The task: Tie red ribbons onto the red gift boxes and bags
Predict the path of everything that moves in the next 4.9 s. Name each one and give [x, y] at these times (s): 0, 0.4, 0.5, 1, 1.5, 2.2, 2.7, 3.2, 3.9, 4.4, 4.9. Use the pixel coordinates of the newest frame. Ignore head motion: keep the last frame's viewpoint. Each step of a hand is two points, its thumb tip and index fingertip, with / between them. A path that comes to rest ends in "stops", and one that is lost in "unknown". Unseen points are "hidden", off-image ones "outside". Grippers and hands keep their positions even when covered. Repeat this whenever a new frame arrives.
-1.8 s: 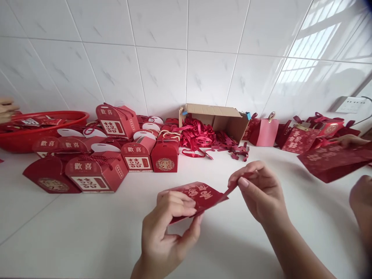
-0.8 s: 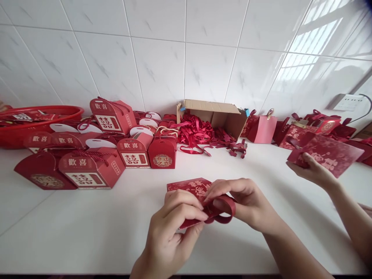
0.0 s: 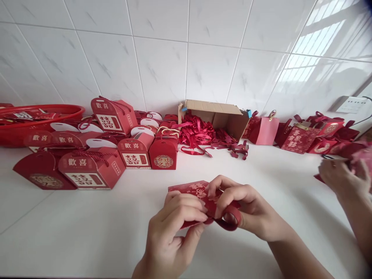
red floral gift bag with strap handle: [196, 197] [201, 195] [201, 192] [201, 191] [204, 198] [222, 198] [210, 229] [270, 148] stops
red gift box with rope handles: [113, 115] [113, 115] [113, 115] [113, 115] [113, 115] [113, 115] [113, 115] [113, 115] [109, 121] [108, 120] [111, 93]
left hand: [200, 218]/[208, 226] [198, 216]/[202, 221] [196, 215]/[200, 220] [195, 214]/[200, 216] [196, 216]/[204, 208] [197, 206]/[204, 203] [199, 200]/[190, 187] [160, 191]/[153, 180] [108, 204]/[109, 192] [107, 203]/[108, 190] [113, 198]/[113, 188]
right hand: [229, 221]/[219, 223] [226, 225]/[211, 216] [226, 222]/[210, 211] [225, 234]/[211, 202] [217, 235]/[211, 211] [218, 220]/[219, 207] [223, 233]/[213, 202] [256, 187]/[272, 172] [93, 121]/[116, 99] [89, 123]/[107, 104] [100, 107]/[123, 85]

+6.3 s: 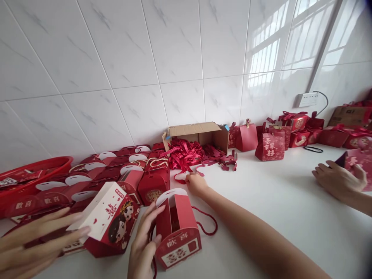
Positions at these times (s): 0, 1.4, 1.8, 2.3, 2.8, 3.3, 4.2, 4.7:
red gift box with rope handles: [177, 229] [187, 243] [187, 243] [185, 232] [177, 226] [177, 226] [190, 224] [190, 223]
red satin ribbon: [183, 177] [211, 201] [222, 200] [220, 218] [212, 223] [211, 226] [221, 219] [202, 214]
left hand: [155, 226]/[163, 207] [169, 240]/[169, 210] [166, 227]/[180, 215] [172, 221]/[171, 215] [169, 213]/[174, 207] [171, 213]/[176, 208] [183, 211]/[188, 204] [184, 211]/[188, 205]
right hand: [182, 182]/[184, 178] [198, 178]/[197, 179] [215, 170]/[217, 178] [220, 198]/[215, 205] [206, 208]/[207, 218] [198, 210]/[200, 217] [191, 216]/[193, 212] [196, 193]/[197, 185]

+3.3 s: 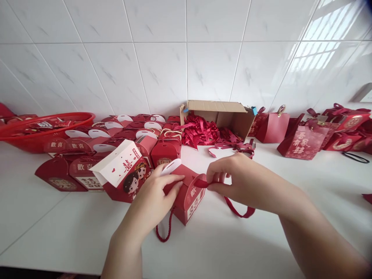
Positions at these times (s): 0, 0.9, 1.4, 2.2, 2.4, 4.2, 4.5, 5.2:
red gift box with rope handles: [185, 194] [197, 195] [198, 194] [197, 198] [198, 200] [207, 202] [208, 207] [208, 207]
red satin ribbon: [230, 203] [237, 198] [228, 187] [218, 190] [218, 194] hidden [222, 158] [165, 169]
left hand: [181, 180]/[185, 177] [192, 181]/[198, 177] [193, 182]/[197, 178] [196, 183]/[202, 178] [195, 183]/[202, 178] [202, 194]/[206, 186] [195, 214]/[189, 179] [144, 143]/[160, 163]
right hand: [211, 184]/[212, 191] [202, 187]/[206, 184] [219, 165]/[221, 157] [201, 173]/[197, 171] [203, 175]/[198, 171] unknown

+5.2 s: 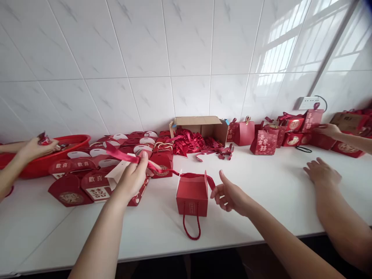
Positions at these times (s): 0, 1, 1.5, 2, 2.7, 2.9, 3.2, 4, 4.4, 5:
red satin ribbon: [163, 170] [172, 178] [197, 177] [198, 179] [197, 180] [197, 182] [198, 183] [193, 154] [195, 151] [197, 168]
left hand: [148, 152]/[159, 167] [150, 173]/[147, 190] [168, 139]/[152, 157] [187, 127]/[185, 134] [177, 124]/[183, 124] [188, 129]/[183, 119] [198, 139]/[187, 121] [190, 141]/[190, 128] [192, 151]/[194, 134] [167, 166]/[166, 160]
right hand: [218, 170]/[214, 196] [228, 173]/[231, 173] [220, 142]/[223, 147] [209, 126]/[208, 132] [217, 120]/[216, 133] [206, 127]/[206, 132] [199, 137]/[195, 140] [202, 147]/[193, 145] [204, 148]/[196, 144] [234, 162]/[230, 164]

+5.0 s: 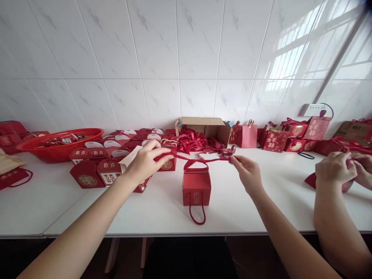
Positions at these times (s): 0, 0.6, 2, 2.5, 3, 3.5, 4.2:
red satin ribbon: [198, 161] [197, 171] [197, 177] [198, 177] [198, 179] [214, 180] [207, 168]
left hand: [172, 156]/[171, 152] [163, 181]/[161, 186] [192, 176]/[184, 181] [191, 177]/[179, 180] [189, 180]/[180, 180] [206, 183]/[203, 177] [201, 165]/[202, 164]
right hand: [231, 158]/[228, 161] [241, 182]/[242, 189] [204, 174]/[213, 182] [208, 176]/[215, 182] [211, 172]/[217, 189] [226, 183]/[220, 179] [210, 169]/[207, 171]

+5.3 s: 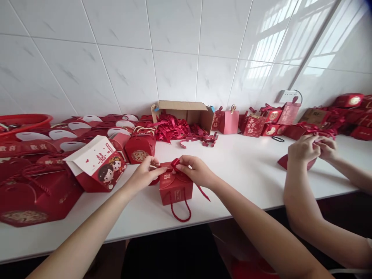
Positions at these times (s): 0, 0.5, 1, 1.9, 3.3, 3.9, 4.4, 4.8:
red gift box with rope handles: [176, 184] [177, 184] [175, 186] [174, 188] [176, 188] [173, 188] [172, 192] [173, 196]
red satin ribbon: [175, 166] [171, 165] [169, 162] [174, 163] [176, 167] [175, 167] [176, 178] [173, 179]
right hand: [177, 165]/[179, 171] [177, 166]/[174, 171] [176, 168]/[170, 171] [174, 165]/[182, 163] [177, 167]/[174, 173] [176, 164]/[172, 174] [187, 173]/[183, 176] [176, 171]/[176, 168]

